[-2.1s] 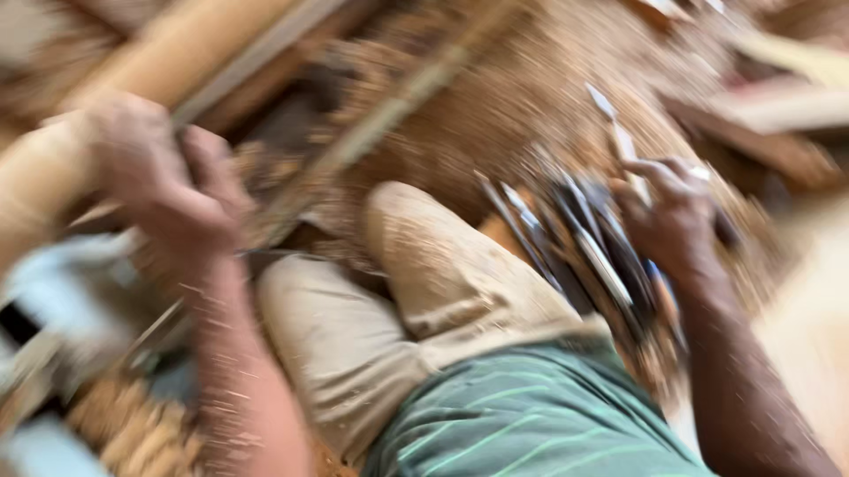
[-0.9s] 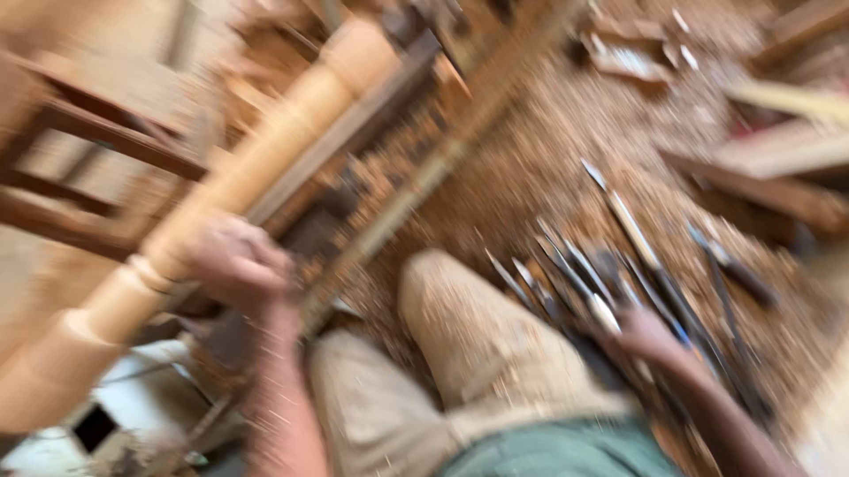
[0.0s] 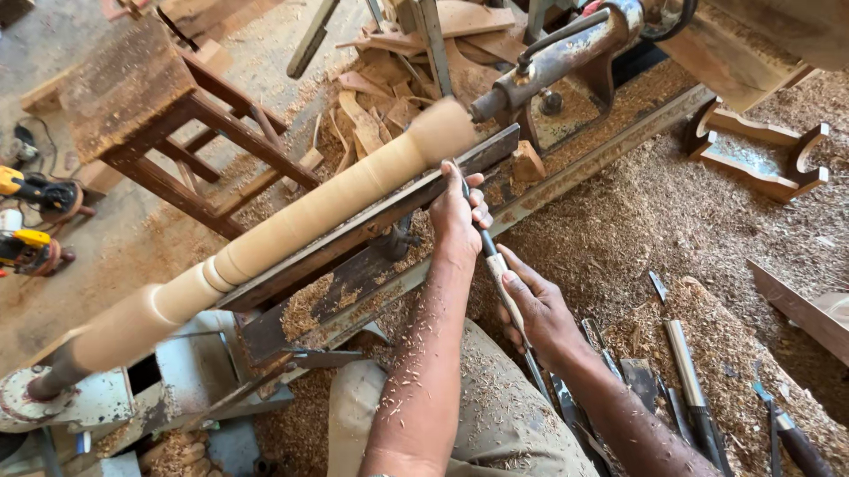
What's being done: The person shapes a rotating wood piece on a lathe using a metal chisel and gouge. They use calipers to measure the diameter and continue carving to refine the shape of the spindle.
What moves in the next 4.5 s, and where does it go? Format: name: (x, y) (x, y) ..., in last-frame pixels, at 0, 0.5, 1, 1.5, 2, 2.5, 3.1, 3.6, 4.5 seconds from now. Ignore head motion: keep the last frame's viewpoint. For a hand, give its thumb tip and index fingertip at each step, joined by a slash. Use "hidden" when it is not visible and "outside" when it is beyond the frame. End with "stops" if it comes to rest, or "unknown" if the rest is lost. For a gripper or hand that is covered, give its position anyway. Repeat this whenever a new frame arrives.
gouge with pale wrapped handle: (499, 269) (518, 254) (514, 257) (490, 272) (517, 249) (504, 260) (486, 268) (518, 247) (478, 273)
left hand: (445, 165)/(478, 180) (474, 143)/(505, 167) (463, 149)/(495, 171) (446, 159)/(475, 184) (480, 137)/(508, 164) (457, 153)/(485, 175) (453, 154)/(480, 180) (483, 137)/(510, 161) (440, 160)/(468, 183)
right hand: (505, 276)/(499, 248) (526, 260)/(522, 233) (519, 264)/(516, 234) (495, 279)/(493, 250) (524, 258)/(522, 232) (509, 270)/(509, 239) (488, 277)/(490, 246) (524, 256)/(523, 226) (479, 285)/(484, 252)

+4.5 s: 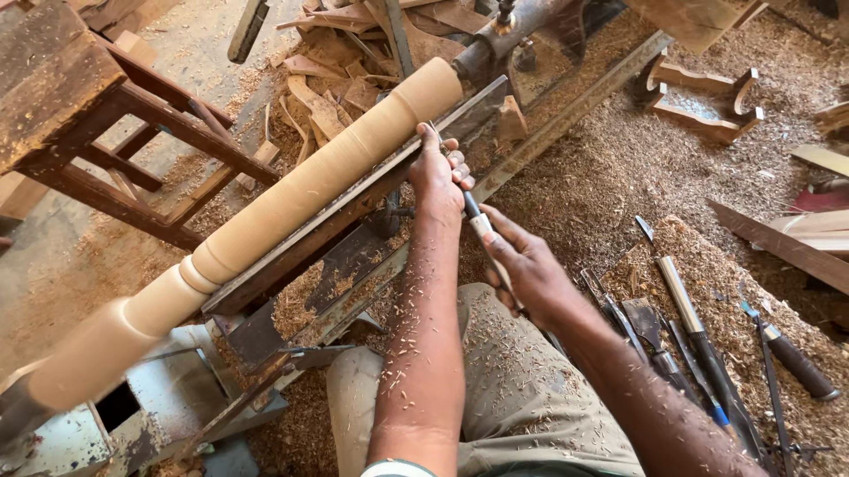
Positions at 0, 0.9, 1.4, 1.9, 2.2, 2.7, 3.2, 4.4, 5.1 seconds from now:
gouge with pale wrapped handle: (482, 228) (519, 195) (512, 205) (493, 220) (484, 225) (488, 218) (503, 206) (519, 187) (512, 203)
left hand: (421, 122)/(452, 143) (465, 89)/(493, 114) (459, 97)/(489, 122) (437, 112)/(467, 134) (426, 118)/(457, 141) (440, 108)/(468, 134) (448, 100)/(480, 123) (465, 81)/(496, 106) (447, 103)/(480, 122)
right hand: (488, 237)/(484, 206) (522, 198)/(517, 173) (513, 209)/(509, 182) (490, 226)/(489, 197) (481, 236)/(481, 207) (485, 223)/(484, 197) (503, 211)/(498, 186) (524, 191)/(518, 167) (515, 210)/(506, 183)

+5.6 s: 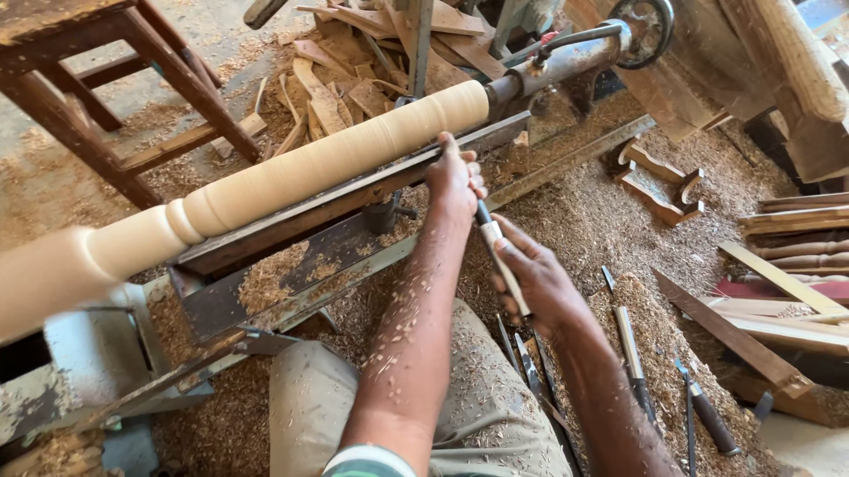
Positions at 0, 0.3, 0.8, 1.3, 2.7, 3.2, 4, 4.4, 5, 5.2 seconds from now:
gouge with pale wrapped handle: (492, 236) (490, 238) (518, 224) (512, 230) (584, 365) (660, 410) (653, 385) stops
left hand: (444, 131)/(472, 156) (444, 130)/(472, 157) (478, 118)/(504, 144) (462, 126)/(491, 151) (354, 138)/(335, 158) unknown
right hand: (502, 243)/(494, 217) (498, 244)/(491, 219) (530, 227)/(520, 202) (523, 233)/(512, 209) (583, 390)/(583, 383) (652, 424)/(667, 420) (544, 442)/(537, 394) (517, 442)/(537, 400) (550, 436)/(542, 397) (552, 418)/(556, 394)

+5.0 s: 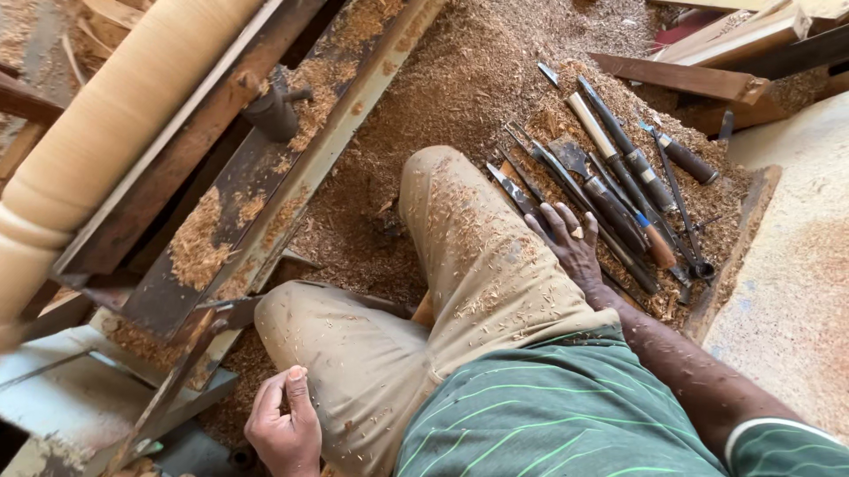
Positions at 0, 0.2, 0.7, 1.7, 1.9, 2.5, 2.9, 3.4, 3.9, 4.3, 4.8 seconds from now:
metal divider calipers: (678, 201) (678, 201) (678, 201) (672, 130) (647, 115) (460, 2) outside outside outside outside outside
left hand: (295, 367)/(296, 370) (301, 338)/(301, 342) (315, 284)/(314, 291) (404, 224)/(401, 223) (492, 150)/(481, 137) outside outside outside outside outside outside
right hand: (549, 246)/(529, 216) (545, 228)/(541, 205) (533, 177)/(528, 160) (658, 207)/(668, 198) (609, 173)/(619, 164) (458, 28)/(435, 41) (455, 29)/(442, 45) (457, 16)/(443, 33) (463, 24)/(445, 39) (457, 25)/(441, 40) (466, 9)/(442, 26)

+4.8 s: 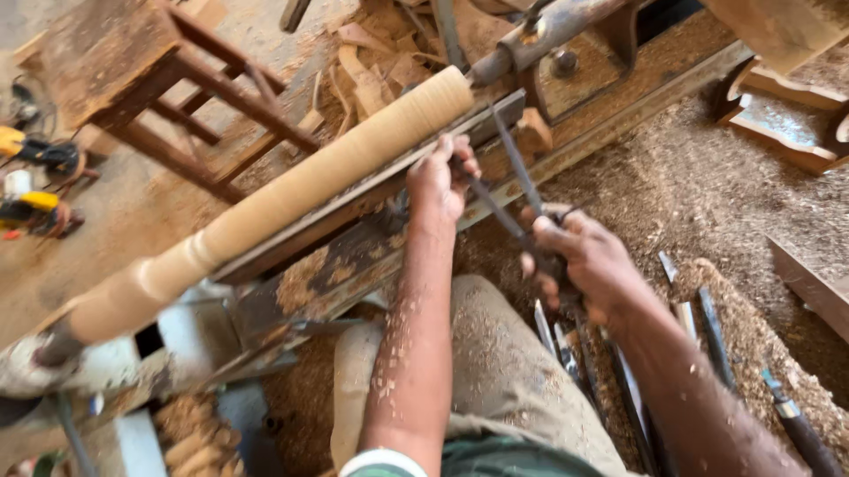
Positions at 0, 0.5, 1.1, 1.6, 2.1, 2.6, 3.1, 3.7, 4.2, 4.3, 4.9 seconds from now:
metal divider calipers: (527, 223) outside (814, 400) stops
flat dark steel chisel: (569, 360) (569, 360) (569, 360) (603, 411) (532, 259) (513, 239) (503, 238) (516, 232) (506, 237) (518, 235) (560, 195)
left hand: (452, 132)/(468, 137) (442, 337)/(452, 329) (409, 366)/(419, 350) (488, 392)/(491, 356) (487, 178)/(511, 188) (433, 129)/(467, 137) (431, 125)/(460, 136) (428, 130)/(456, 138) (434, 128)/(463, 139) (433, 129)/(457, 137) (430, 134)/(461, 137)
right hand: (551, 225)/(531, 224) outside (643, 391)/(646, 386) (582, 337)/(589, 332) (570, 313)/(557, 249) (531, 274)/(531, 227) (525, 284)/(523, 234) (541, 273)/(538, 232) (533, 288)/(533, 240) (544, 281)/(543, 238) (603, 223)/(580, 193)

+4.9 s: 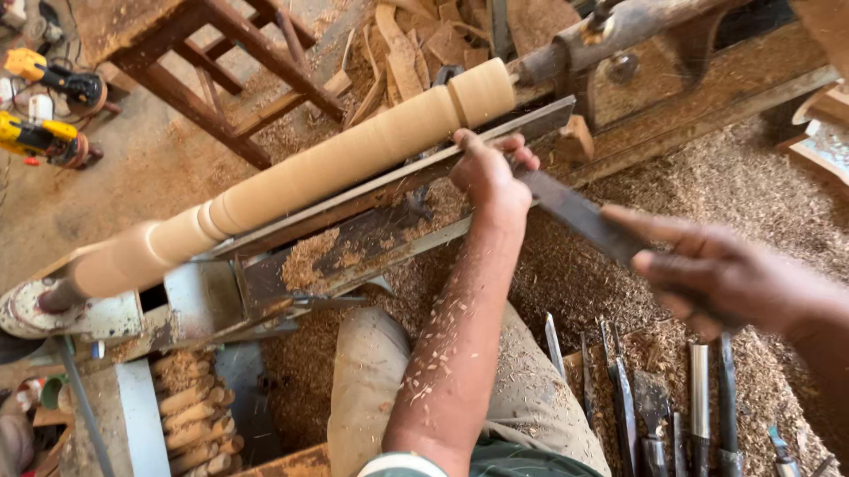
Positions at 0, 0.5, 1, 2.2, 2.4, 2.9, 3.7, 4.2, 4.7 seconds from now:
flat dark steel chisel: (590, 223) (554, 250) (529, 263) (538, 253) (494, 267) (569, 247) (541, 250) (581, 225) (501, 268)
right hand: (633, 264)/(613, 223) (585, 299)/(577, 251) (548, 322)/(552, 270) (555, 311)/(561, 256) (492, 336)/(513, 269) (591, 293)/(580, 238) (561, 312)/(568, 258) (621, 269)/(600, 217) (500, 331)/(521, 260)

